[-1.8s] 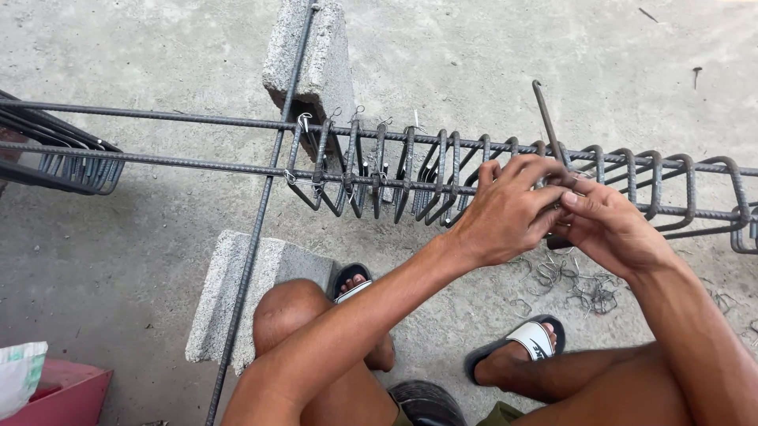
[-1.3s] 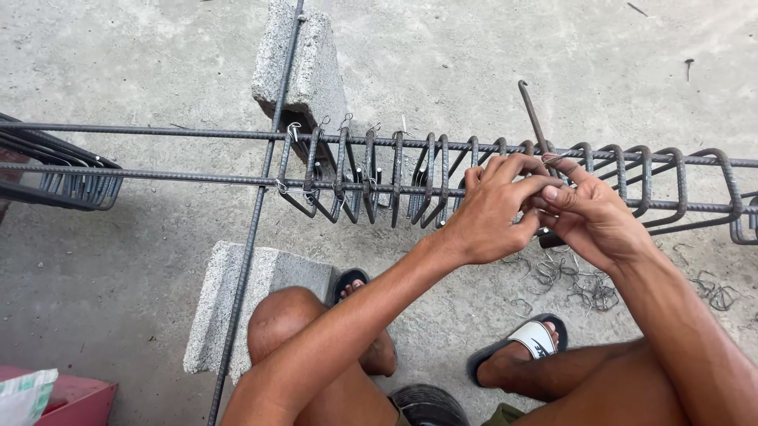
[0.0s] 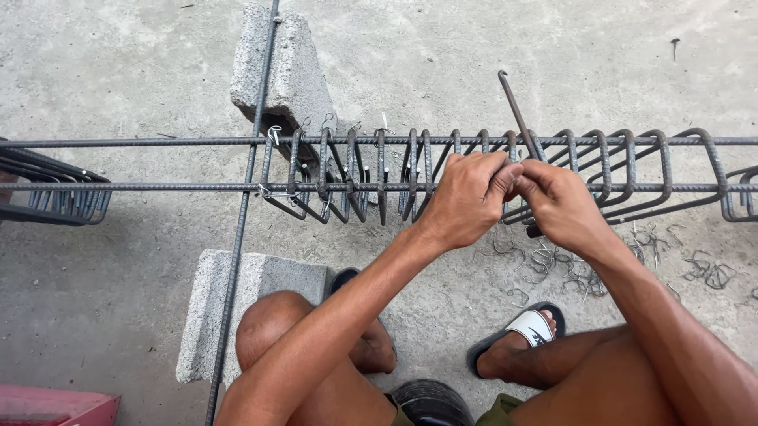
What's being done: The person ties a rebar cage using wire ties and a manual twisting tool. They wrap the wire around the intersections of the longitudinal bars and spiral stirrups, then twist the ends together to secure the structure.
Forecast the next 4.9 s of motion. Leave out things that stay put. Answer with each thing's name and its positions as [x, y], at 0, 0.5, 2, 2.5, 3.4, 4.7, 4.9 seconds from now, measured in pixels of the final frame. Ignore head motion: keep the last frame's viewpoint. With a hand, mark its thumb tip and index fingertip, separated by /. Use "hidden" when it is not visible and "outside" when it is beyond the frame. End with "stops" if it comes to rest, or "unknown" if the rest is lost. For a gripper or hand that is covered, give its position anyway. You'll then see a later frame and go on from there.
thin wire tie: [513, 169] [522, 187] [498, 203] [488, 216] [488, 199] [487, 210] [489, 211]
left hand: [517, 166]/[503, 190] [531, 204]/[512, 220] [505, 198]/[486, 231] [506, 217]/[455, 241] [482, 177]/[472, 210] [477, 212]/[471, 236] [478, 214]/[466, 242]
right hand: [512, 176]/[511, 201] [527, 208]/[493, 183] [504, 200]/[475, 231] [490, 213]/[482, 257] [500, 206]/[486, 227] [518, 202]/[511, 204] [523, 208]/[514, 211]

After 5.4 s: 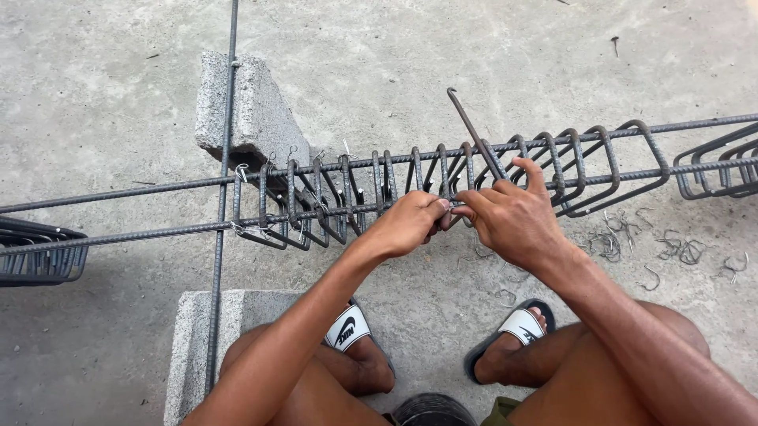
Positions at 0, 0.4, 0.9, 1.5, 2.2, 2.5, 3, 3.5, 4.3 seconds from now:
thin wire tie: [452, 206] [444, 216] [450, 218] [445, 209] [442, 207] [449, 204] [455, 198] [461, 210] [453, 173]
left hand: [443, 204]/[443, 232] [433, 211]/[434, 239] [430, 230]/[437, 237] [437, 197]/[439, 211] [437, 182]/[436, 208] [441, 185]/[444, 201] [439, 195]/[441, 210] [445, 209]/[444, 220] [436, 181]/[427, 187]
right hand: [460, 206]/[469, 198] [455, 216]/[463, 231] [462, 219]/[472, 240] [452, 231]/[457, 239] [449, 229]/[455, 245] [456, 225]/[461, 234] [465, 202]/[464, 217] [470, 209]/[478, 238] [469, 179]/[465, 156]

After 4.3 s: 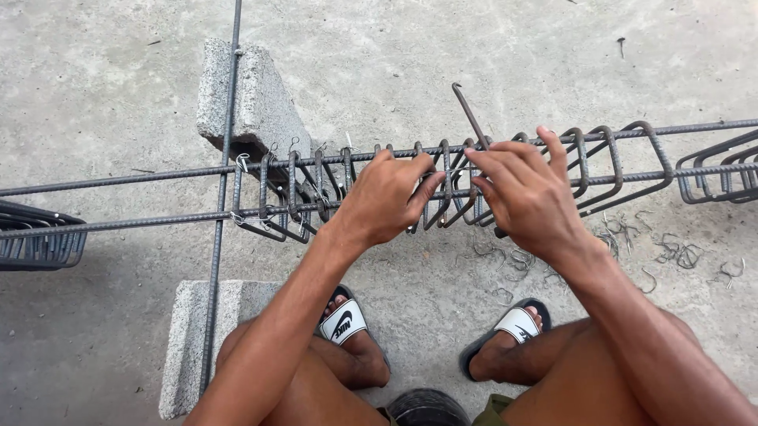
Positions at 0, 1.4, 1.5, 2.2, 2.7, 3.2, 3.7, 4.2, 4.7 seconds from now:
thin wire tie: [456, 169] [472, 183] [470, 183] [473, 185] [468, 180] [470, 181] [468, 191] [460, 189] [454, 242]
left hand: [439, 177]/[429, 183] [446, 181]/[468, 192] [443, 179]/[466, 191] [419, 148]/[453, 171] [443, 170]/[433, 209] [446, 175]/[435, 209] [455, 183]/[440, 213] [444, 173]/[413, 198] [321, 149]/[318, 162]
right hand: [472, 176]/[468, 152] [498, 174]/[497, 174] [498, 173]/[498, 176] [518, 166]/[499, 174] [488, 180]/[490, 172] [498, 154]/[502, 162] [485, 181]/[480, 183] [484, 202]/[479, 203] [454, 232]/[448, 237]

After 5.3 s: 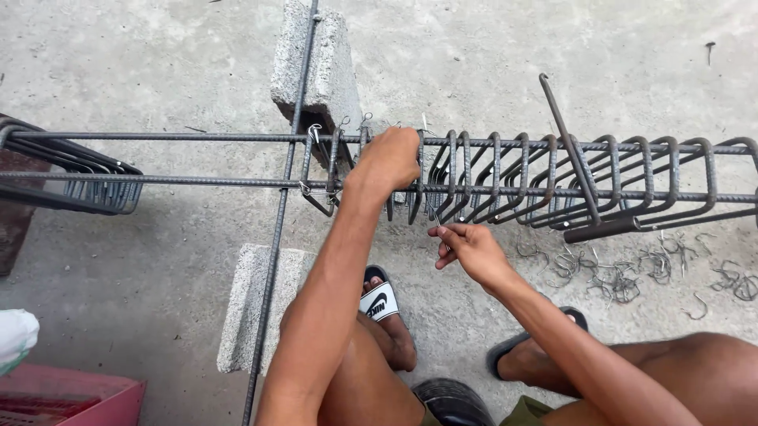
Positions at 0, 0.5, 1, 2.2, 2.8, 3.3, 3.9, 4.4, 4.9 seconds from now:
thin wire tie: [437, 224] [433, 210] [429, 207] [424, 213] [427, 199] [428, 193] [422, 186] stops
left hand: [411, 168]/[410, 169] [406, 172]/[409, 163] [409, 169]/[405, 160] [410, 171]/[411, 165] [412, 168]/[412, 165] [422, 188]/[411, 177] [436, 192]/[401, 190] [428, 177]/[408, 172] [409, 179]/[406, 179]
right hand: [442, 231]/[433, 234] [440, 215]/[427, 226] [434, 213]/[426, 232] [436, 210]/[417, 214] [436, 214]/[430, 204] [434, 198]/[432, 191] [427, 187]/[430, 185] [494, 180]/[491, 167] [605, 198]/[616, 182]

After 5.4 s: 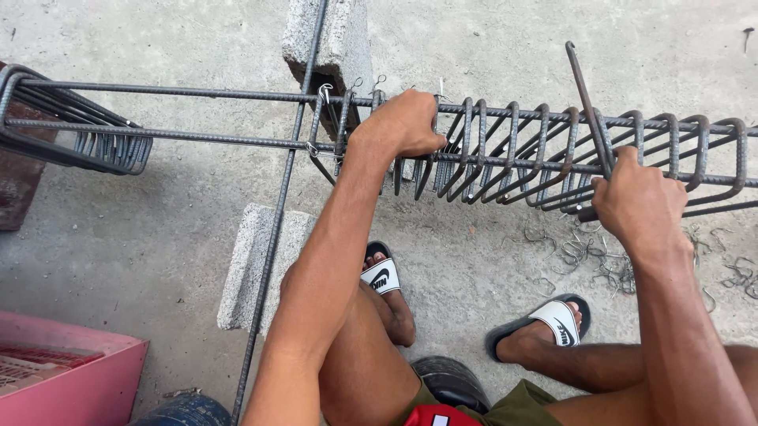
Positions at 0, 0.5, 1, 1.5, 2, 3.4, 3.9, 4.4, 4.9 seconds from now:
T-handled metal twisting hook: [593, 127] [573, 169] [478, 226] [485, 217] [496, 211] [502, 231] [488, 241] [509, 229] [533, 206]
right hand: [600, 177]/[625, 166] [593, 249]/[584, 218] [517, 300]/[514, 261] [539, 280]/[525, 245] [558, 290]/[533, 226] [536, 298]/[511, 252] [539, 292]/[489, 265] [557, 275]/[519, 245] [589, 244]/[546, 222]

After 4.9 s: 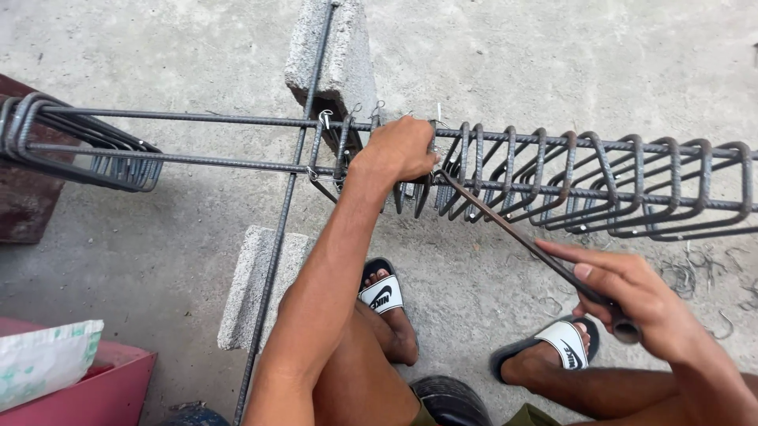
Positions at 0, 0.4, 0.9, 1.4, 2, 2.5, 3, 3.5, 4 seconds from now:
T-handled metal twisting hook: [519, 235] [524, 237] [506, 237] [525, 210] [516, 211] [518, 211] [516, 217] [522, 236] [498, 250]
left hand: [428, 161]/[420, 159] [426, 162]/[420, 160] [429, 157]/[424, 152] [446, 157]/[415, 166] [425, 195]/[414, 173] [431, 192]/[420, 168] [417, 177]/[419, 164] [436, 175]/[429, 169] [441, 168]/[431, 167]
right hand: [583, 270]/[539, 246] [599, 255]/[543, 248] [561, 295]/[536, 260] [592, 265]/[550, 233] [582, 264]/[543, 233] [583, 262]/[544, 233] [577, 260]/[537, 235] [573, 290]/[552, 259] [545, 315]/[521, 277]

